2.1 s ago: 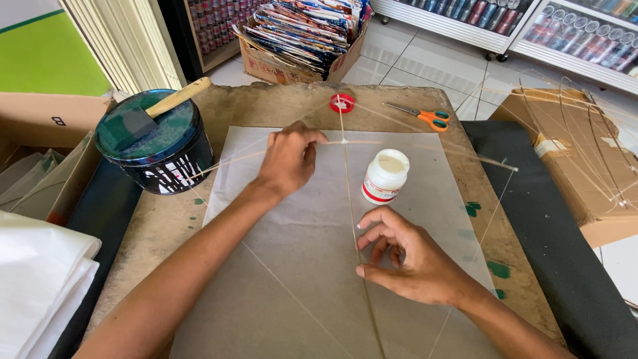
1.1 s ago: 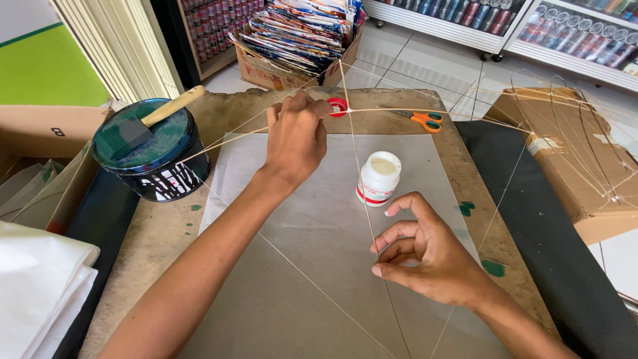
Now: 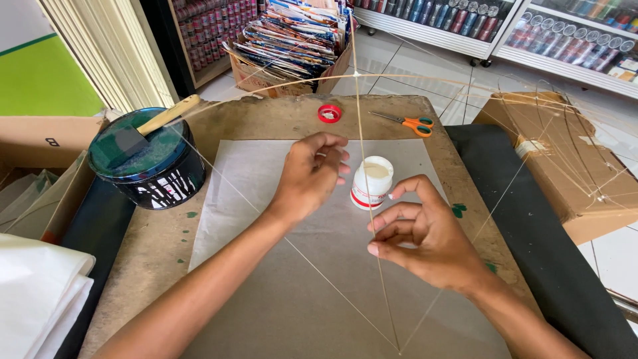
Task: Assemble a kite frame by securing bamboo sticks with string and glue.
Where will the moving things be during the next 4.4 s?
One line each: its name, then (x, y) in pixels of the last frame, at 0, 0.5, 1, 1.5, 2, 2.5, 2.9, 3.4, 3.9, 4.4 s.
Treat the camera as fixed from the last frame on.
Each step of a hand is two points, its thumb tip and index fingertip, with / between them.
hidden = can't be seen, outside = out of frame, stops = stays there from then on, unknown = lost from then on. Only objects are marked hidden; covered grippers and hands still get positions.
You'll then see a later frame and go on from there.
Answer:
bamboo kite frame with string: (364, 168) (340, 177) (335, 176) (332, 175) (334, 178) (333, 179) stops
left hand: (335, 150)/(349, 145) (338, 217)/(340, 178) (318, 170)/(333, 165) (331, 158)/(335, 154) stops
right hand: (370, 251)/(392, 206) (343, 247)/(366, 210) (340, 249)/(361, 209) (338, 250)/(357, 208) (337, 229)/(335, 191) (332, 242)/(329, 198) (337, 236)/(338, 190) (341, 259)/(342, 224) (335, 259)/(336, 231) (331, 267)/(329, 220)

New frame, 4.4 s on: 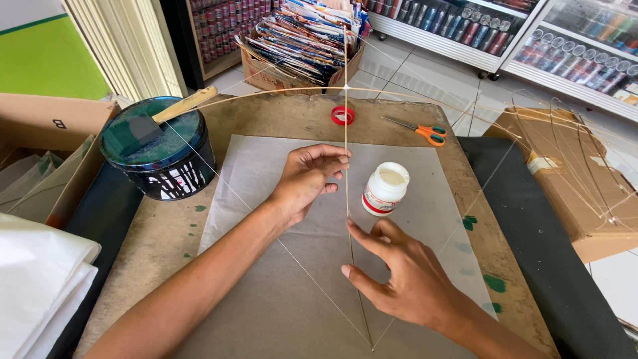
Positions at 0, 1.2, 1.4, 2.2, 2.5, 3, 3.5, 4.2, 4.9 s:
right hand: (347, 269)/(347, 222) (342, 261)/(346, 213) (341, 273)/(345, 245) (340, 265)/(361, 266) (341, 253)/(344, 204) (340, 254)/(344, 210) (380, 204)/(392, 176) (365, 205)/(379, 184) (368, 261)/(352, 246)

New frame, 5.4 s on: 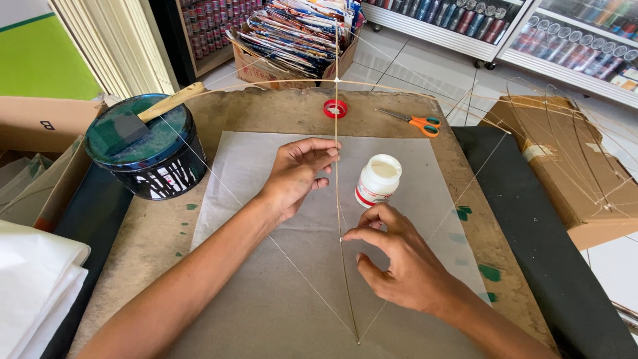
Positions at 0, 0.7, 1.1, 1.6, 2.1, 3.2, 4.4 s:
bamboo kite frame with string: (336, 172) (336, 171) (344, 158) (347, 129) (342, 125) stops
left hand: (338, 154)/(341, 148) (337, 153)/(339, 147) (344, 142)/(348, 135) (347, 116)/(355, 107) (342, 111)/(348, 104) (345, 112)/(348, 102) (344, 111)/(348, 108)
right hand: (361, 255)/(342, 240) (365, 254)/(348, 232) (358, 251)/(344, 217) (348, 228)/(348, 188) (347, 233)/(342, 213) (347, 239)/(343, 209) (345, 250)/(342, 217)

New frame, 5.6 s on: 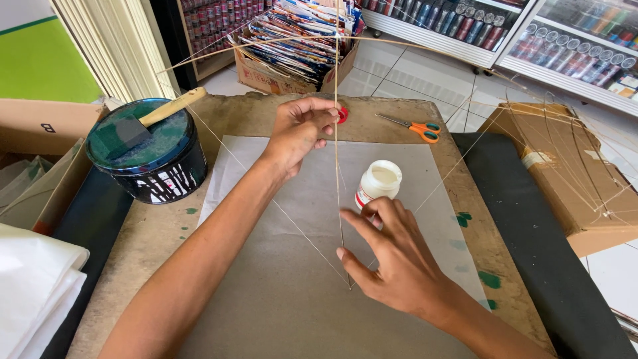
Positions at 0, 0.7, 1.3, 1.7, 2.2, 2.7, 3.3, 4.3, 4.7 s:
right hand: (341, 253)/(340, 214) (341, 258)/(348, 237) (358, 202)/(372, 181) (362, 203)/(377, 182) (366, 260)/(353, 235) (374, 281)/(353, 268) (372, 274)/(340, 241) (368, 291)/(346, 280) (371, 292)/(349, 281)

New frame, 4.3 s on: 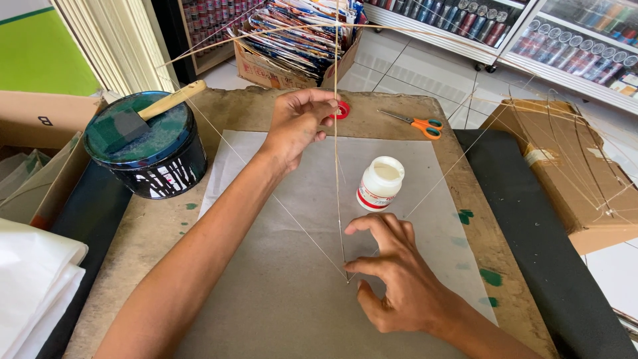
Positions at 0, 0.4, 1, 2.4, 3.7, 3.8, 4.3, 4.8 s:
bamboo kite frame with string: (335, 121) (331, 115) (327, 113) (329, 104) (348, 78) stops
left hand: (333, 107)/(341, 101) (330, 103)/(336, 96) (326, 100)/(333, 91) (327, 89)/(335, 81) (340, 127)/(349, 98) (345, 132)/(352, 100) (350, 136)/(352, 103) (351, 137)/(350, 103)
right hand: (367, 288)/(344, 277) (370, 289)/(348, 278) (341, 290)/(340, 269) (343, 273)/(330, 206) (347, 243)/(343, 217) (348, 242)/(343, 212) (346, 245)/(343, 202) (342, 245)/(343, 211)

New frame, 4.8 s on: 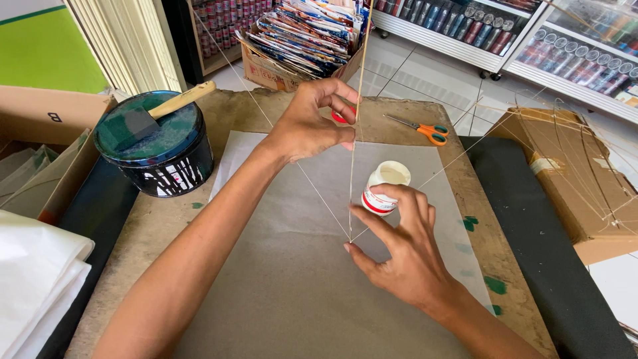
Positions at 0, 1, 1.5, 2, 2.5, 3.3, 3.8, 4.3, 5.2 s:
bamboo kite frame with string: (361, 80) (357, 79) (349, 76) (349, 76) (353, 78) (355, 80) (354, 79) (354, 78) (362, 88)
left hand: (360, 137)/(360, 104) (350, 136)/(357, 105) (346, 133)/(352, 104) (345, 133)/(350, 104) (348, 135)/(354, 106) (349, 138)/(355, 108) (349, 134)/(355, 109) (348, 134)/(354, 107) (354, 140)/(362, 112)
right hand: (348, 243)/(351, 210) (348, 240)/(353, 230) (348, 242)/(353, 236) (348, 243)/(351, 235) (346, 246)/(349, 222) (339, 262)/(350, 233) (343, 258)/(354, 235) (345, 258)/(352, 242) (351, 245)/(353, 212)

